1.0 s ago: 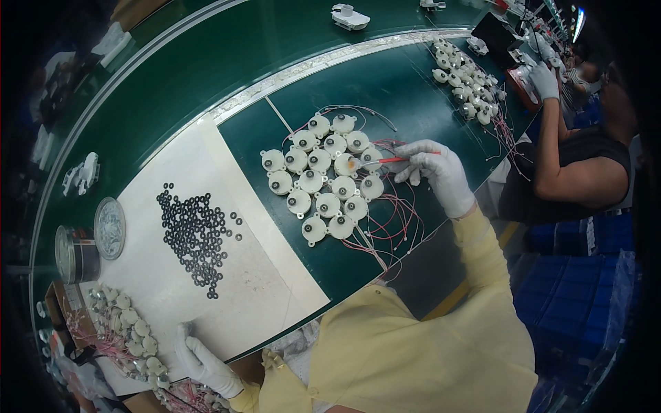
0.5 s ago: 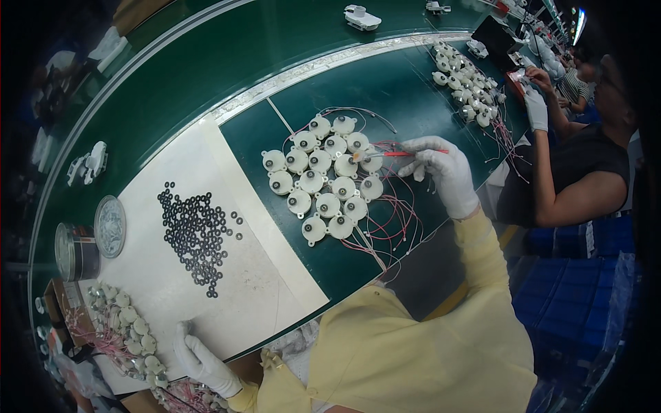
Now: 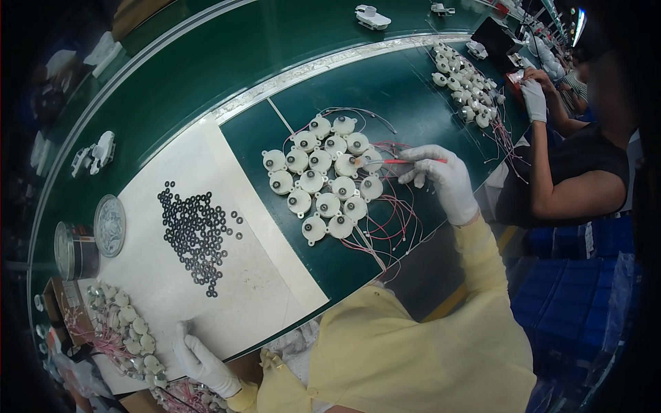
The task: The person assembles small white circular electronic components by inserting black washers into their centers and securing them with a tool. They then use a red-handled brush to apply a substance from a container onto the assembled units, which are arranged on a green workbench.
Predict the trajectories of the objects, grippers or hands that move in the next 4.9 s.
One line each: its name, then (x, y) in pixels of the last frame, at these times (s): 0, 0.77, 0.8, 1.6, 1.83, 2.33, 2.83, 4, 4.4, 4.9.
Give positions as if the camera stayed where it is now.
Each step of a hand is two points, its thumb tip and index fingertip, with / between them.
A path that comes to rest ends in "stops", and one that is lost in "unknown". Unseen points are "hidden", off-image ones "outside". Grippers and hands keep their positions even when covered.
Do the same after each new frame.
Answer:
red-handled brush: (400, 161) (416, 156) (416, 157) (415, 149) (421, 150) (415, 148) (406, 174) (394, 193) (391, 195) (367, 204)
right hand: (425, 163)/(402, 155) (441, 150)/(422, 148) (441, 147)/(422, 147) (437, 134)/(423, 139) (446, 133)/(429, 139) (437, 131)/(421, 136) (432, 173)/(412, 166) (427, 202)/(405, 203) (424, 201)/(402, 202) (404, 209)/(379, 208)

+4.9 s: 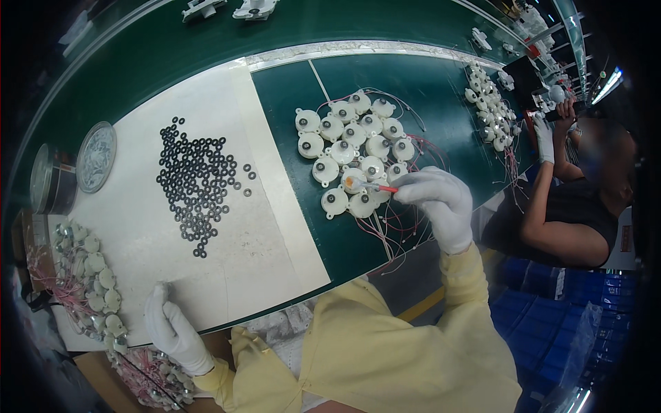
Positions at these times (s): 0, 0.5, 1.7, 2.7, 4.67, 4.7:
red-handled brush: (390, 190) (402, 194) (404, 207) (408, 206) stops
right hand: (424, 204)/(404, 197) (435, 209)/(417, 201) (431, 222)/(418, 215) (430, 221)/(416, 202) (436, 220)/(421, 205) (437, 221)/(423, 206)

